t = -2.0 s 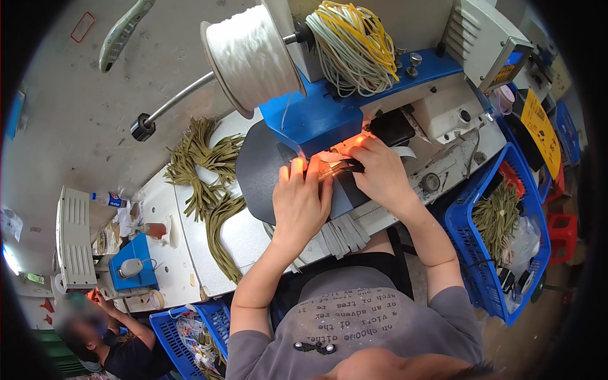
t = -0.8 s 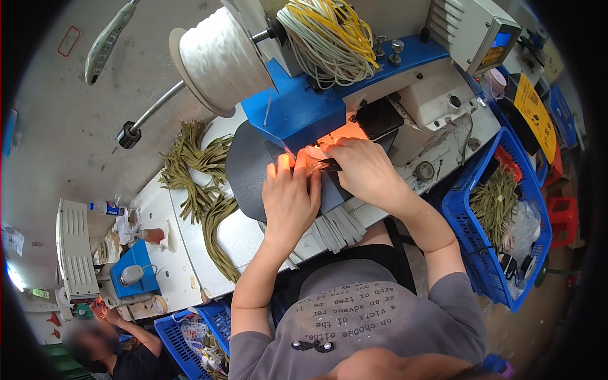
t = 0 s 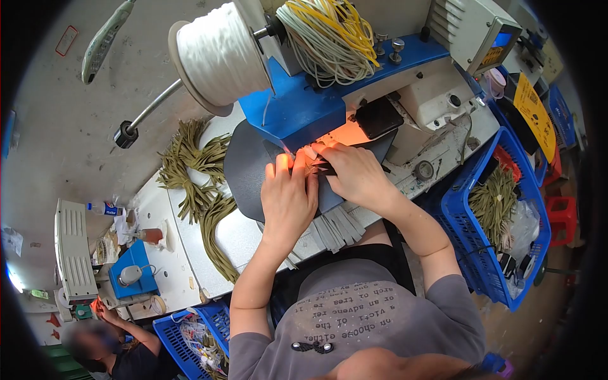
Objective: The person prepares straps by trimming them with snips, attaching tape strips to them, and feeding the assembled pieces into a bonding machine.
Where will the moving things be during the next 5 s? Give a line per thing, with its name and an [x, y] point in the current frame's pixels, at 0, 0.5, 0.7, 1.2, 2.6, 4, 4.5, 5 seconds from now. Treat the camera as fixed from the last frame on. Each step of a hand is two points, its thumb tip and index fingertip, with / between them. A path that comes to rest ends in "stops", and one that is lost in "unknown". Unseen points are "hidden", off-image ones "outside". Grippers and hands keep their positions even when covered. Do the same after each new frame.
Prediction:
black thread snips: [324, 168] [319, 176] [319, 176] [319, 176] [326, 175] hidden [343, 210] [351, 247]
olive and grey strap: [310, 153] [300, 154] [298, 155] [296, 155] [314, 167] [312, 200] [318, 225] [332, 254]
left hand: [310, 174]/[303, 154] [291, 166]/[289, 155] [284, 161]/[281, 151] [277, 154]/[274, 145] [309, 181]/[305, 161] [314, 202]/[310, 178] [302, 250]/[292, 236] [311, 243]/[323, 234]
right hand: [330, 168]/[322, 153] [329, 174]/[314, 155] [328, 171]/[314, 155] [330, 178]/[308, 153] [330, 179]/[323, 167] [332, 173]/[318, 162] [345, 209]/[337, 192] [356, 241]/[353, 235]

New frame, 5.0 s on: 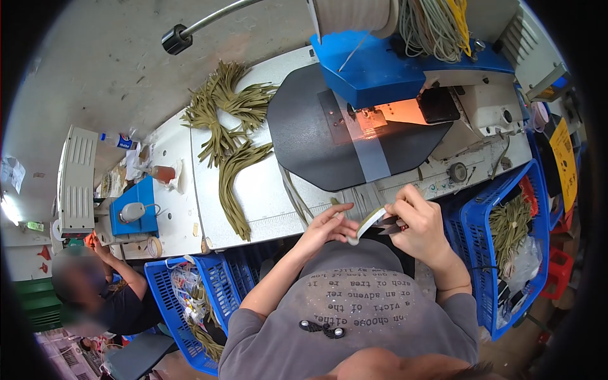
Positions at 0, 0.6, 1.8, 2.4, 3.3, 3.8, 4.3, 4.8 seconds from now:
black thread snips: [388, 225] [369, 232] [349, 202] [392, 208] [456, 195] [410, 153] [392, 135] [383, 136]
olive and grey strap: [361, 229] [297, 199] [290, 186] hidden hidden hidden hidden hidden
olive and grey strap: hidden hidden hidden [346, 221] [418, 207] [407, 186] [413, 193] [410, 191]
left hand: [340, 212]/[351, 207] [266, 183]/[281, 175] [318, 168]/[324, 164] [317, 205]/[322, 206] [365, 345]/[393, 344] [381, 318]/[387, 312] [376, 163]/[373, 130] [378, 158]/[372, 127]
right hand: [393, 220]/[393, 213] [371, 232]/[362, 223] [337, 204]/[341, 203] [378, 215]/[386, 205] [433, 192]/[435, 196] [393, 152]/[392, 143] [383, 135]/[384, 131] [391, 135]/[376, 119]

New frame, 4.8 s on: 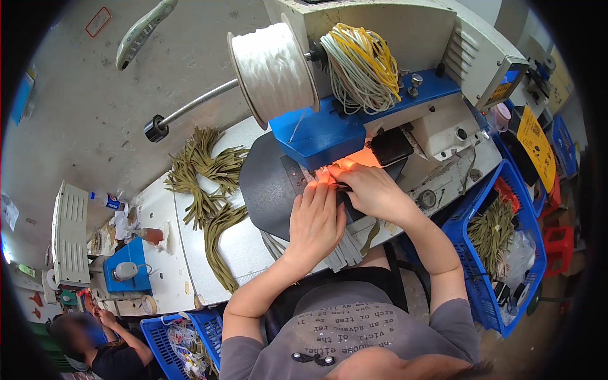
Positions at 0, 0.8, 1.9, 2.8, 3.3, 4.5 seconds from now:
black thread snips: [342, 187] [333, 185] [337, 181] [335, 173] [333, 172] [353, 186]
olive and grey strap: [373, 231] [330, 177] [329, 173] [324, 171] [324, 171] [334, 178]
left hand: [339, 207]/[330, 182] [336, 202]/[326, 180] [326, 195]/[318, 174] stops
right hand: [348, 184]/[334, 172] [341, 186]/[330, 174] [341, 183]/[335, 174] [330, 174]/[334, 173] [331, 174]/[333, 170] [355, 192]/[351, 180]

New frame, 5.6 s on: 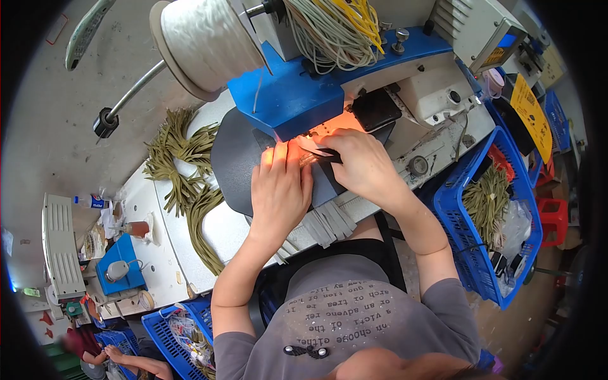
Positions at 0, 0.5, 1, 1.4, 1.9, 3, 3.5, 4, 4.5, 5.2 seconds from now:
black thread snips: [328, 155] [323, 159] [319, 159] [318, 160] [314, 166] hidden [312, 223] [281, 262] [314, 222] [316, 221]
olive and grey strap: [309, 145] [306, 145] [305, 144] [301, 148] [290, 147] [239, 147] [251, 174] [223, 209] [237, 216] [240, 217]
left hand: [305, 168]/[295, 146] [306, 168]/[295, 147] [306, 168]/[294, 146] [302, 166]/[293, 146] [273, 145]/[271, 140] [279, 171]/[273, 153] [237, 152]/[224, 143] [218, 198]/[212, 185] [260, 217]/[259, 211] [297, 223]/[297, 216]
right hand: [337, 156]/[326, 144] [331, 160]/[322, 148] [326, 159]/[314, 144] [322, 162]/[312, 144] [322, 168]/[304, 145] [320, 163]/[313, 147] [322, 221]/[309, 198] [289, 256]/[278, 250] [314, 222]/[312, 217] [313, 222]/[315, 214]

